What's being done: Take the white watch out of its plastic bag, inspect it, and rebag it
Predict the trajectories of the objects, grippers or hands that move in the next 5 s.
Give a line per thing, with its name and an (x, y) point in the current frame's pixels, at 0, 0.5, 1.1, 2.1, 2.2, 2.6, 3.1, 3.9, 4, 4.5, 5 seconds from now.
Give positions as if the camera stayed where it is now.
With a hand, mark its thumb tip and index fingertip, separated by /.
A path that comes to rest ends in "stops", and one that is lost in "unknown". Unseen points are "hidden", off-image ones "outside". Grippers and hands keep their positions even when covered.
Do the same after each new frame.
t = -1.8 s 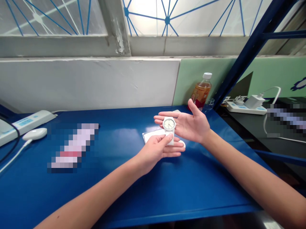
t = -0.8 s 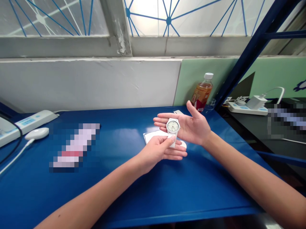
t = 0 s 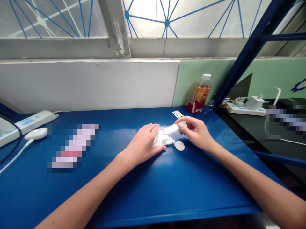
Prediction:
white wristwatch: (172, 129) (174, 132) (174, 135) hidden hidden hidden hidden hidden hidden hidden (168, 138)
clear plastic bag with white card and round tag: (162, 138) (163, 136) (164, 137) (162, 136) (163, 137) (164, 139) (163, 139) (162, 139) (163, 140) (165, 136) (168, 143)
left hand: (165, 149)/(163, 128) (163, 145)/(166, 134) (164, 146)/(166, 132) (163, 145)/(164, 133) (163, 146)/(164, 133) (163, 147)/(163, 132) (162, 147)/(162, 133) (163, 147)/(163, 133) (163, 148)/(163, 133) (163, 143)/(168, 131) (160, 137)/(157, 123)
right hand: (178, 125)/(176, 125) (178, 128)/(178, 130) (176, 135)/(175, 134) (172, 138)/(168, 129) (171, 139)/(166, 130) (178, 133)/(174, 131) (173, 142)/(166, 140) (169, 146)/(166, 136) (168, 147)/(165, 138) (177, 134)/(166, 128) (174, 129)/(174, 134)

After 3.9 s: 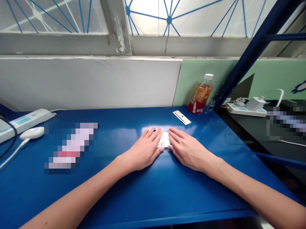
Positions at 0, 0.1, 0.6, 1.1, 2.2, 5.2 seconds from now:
clear plastic bag with white card and round tag: (164, 140) (164, 140) (167, 137) (170, 144) (166, 144) (164, 141)
left hand: (164, 148)/(163, 133) (164, 148)/(164, 133) (164, 143)/(169, 132) (161, 137)/(158, 123) (164, 158)/(160, 129) unknown
right hand: (170, 147)/(166, 137) (169, 148)/(166, 138) (178, 135)/(168, 128) (175, 129)/(176, 134) (172, 146)/(167, 128) (175, 160)/(168, 127)

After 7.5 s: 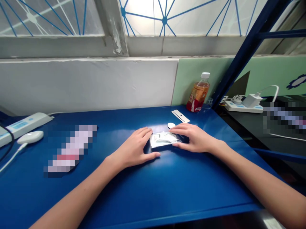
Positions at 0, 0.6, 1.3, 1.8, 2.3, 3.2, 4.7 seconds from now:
white wristwatch: (164, 137) hidden hidden hidden hidden hidden (178, 123)
clear plastic bag with white card and round tag: (164, 139) (163, 138) (160, 140) (160, 140) (159, 139) (159, 137) (158, 134)
left hand: (160, 155)/(155, 132) (157, 148)/(153, 125) (156, 150)/(154, 133) (155, 150)/(154, 134) (154, 149)/(152, 132) (154, 145)/(152, 130) (154, 143)/(151, 130)
right hand: (174, 145)/(168, 133) (174, 128)/(170, 128) (170, 144)/(166, 132) (173, 139)/(165, 131) (178, 135)/(169, 129) (171, 141)/(167, 134) (184, 120)/(184, 118)

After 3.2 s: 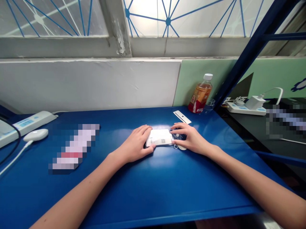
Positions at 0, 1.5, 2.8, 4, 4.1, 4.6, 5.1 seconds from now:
white wristwatch: hidden (180, 124) (157, 118) (161, 118) stops
clear plastic bag with white card and round tag: (160, 137) (159, 134) (152, 131) stops
left hand: (155, 146)/(154, 130) (156, 143)/(153, 130) (163, 127)/(172, 133) (165, 129)/(177, 141) (165, 130)/(177, 140) (164, 130)/(175, 141) (164, 127)/(174, 139)
right hand: (172, 142)/(169, 135) (186, 121)/(186, 119) (159, 102)/(146, 107) (162, 102)/(145, 110) (162, 102)/(145, 110) (164, 101)/(144, 111) (162, 104)/(145, 111)

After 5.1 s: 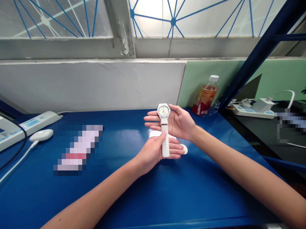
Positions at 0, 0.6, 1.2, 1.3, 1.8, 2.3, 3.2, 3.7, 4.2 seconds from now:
white wristwatch: (164, 118) (166, 120) (168, 119) (167, 119) (166, 119) (167, 118) (173, 110) (176, 106) (165, 126)
left hand: (169, 130)/(179, 143) (177, 136)/(183, 147) (175, 136)/(187, 145) (175, 135)/(187, 145) (174, 137)/(188, 147) (173, 136)/(188, 147) (161, 126)/(176, 135) (160, 125)/(177, 137) (176, 135)/(179, 139)
right hand: (167, 106)/(149, 114) (164, 107)/(162, 111) (169, 102)/(152, 107) (172, 99)/(152, 107) (174, 97)/(151, 108) (171, 101)/(151, 107) (174, 94)/(165, 97) (179, 91)/(171, 97) (162, 109)/(151, 117)

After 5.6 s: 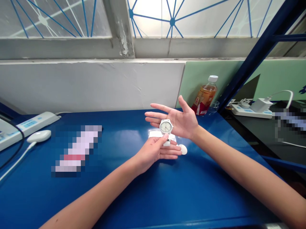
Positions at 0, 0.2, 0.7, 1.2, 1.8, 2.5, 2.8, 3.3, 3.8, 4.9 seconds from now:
white wristwatch: (166, 128) (165, 127) (167, 134) (180, 138) (177, 135) (182, 131) (183, 134) (178, 139) (178, 140) hidden
clear plastic bag with white card and round tag: (158, 134) (158, 134) (158, 134) (158, 134) (158, 134) (167, 140) (165, 141) (165, 142) (167, 143) (164, 138)
left hand: (171, 133)/(178, 145) (169, 131)/(176, 145) (158, 129)/(176, 143) (187, 148)/(190, 155) (182, 141)/(188, 152) (171, 150)/(167, 135) (168, 150)/(164, 137) (163, 150)/(166, 137) (166, 151)/(169, 138) (163, 146)/(165, 133)
right hand: (178, 95)/(152, 106) (172, 109)/(153, 107) (172, 131)/(166, 126) (185, 115)/(169, 120) (186, 117)/(169, 120) (185, 125)/(182, 125) (186, 128)/(183, 130) (184, 134)/(183, 136) (180, 133)/(179, 133) (181, 143)/(171, 132)

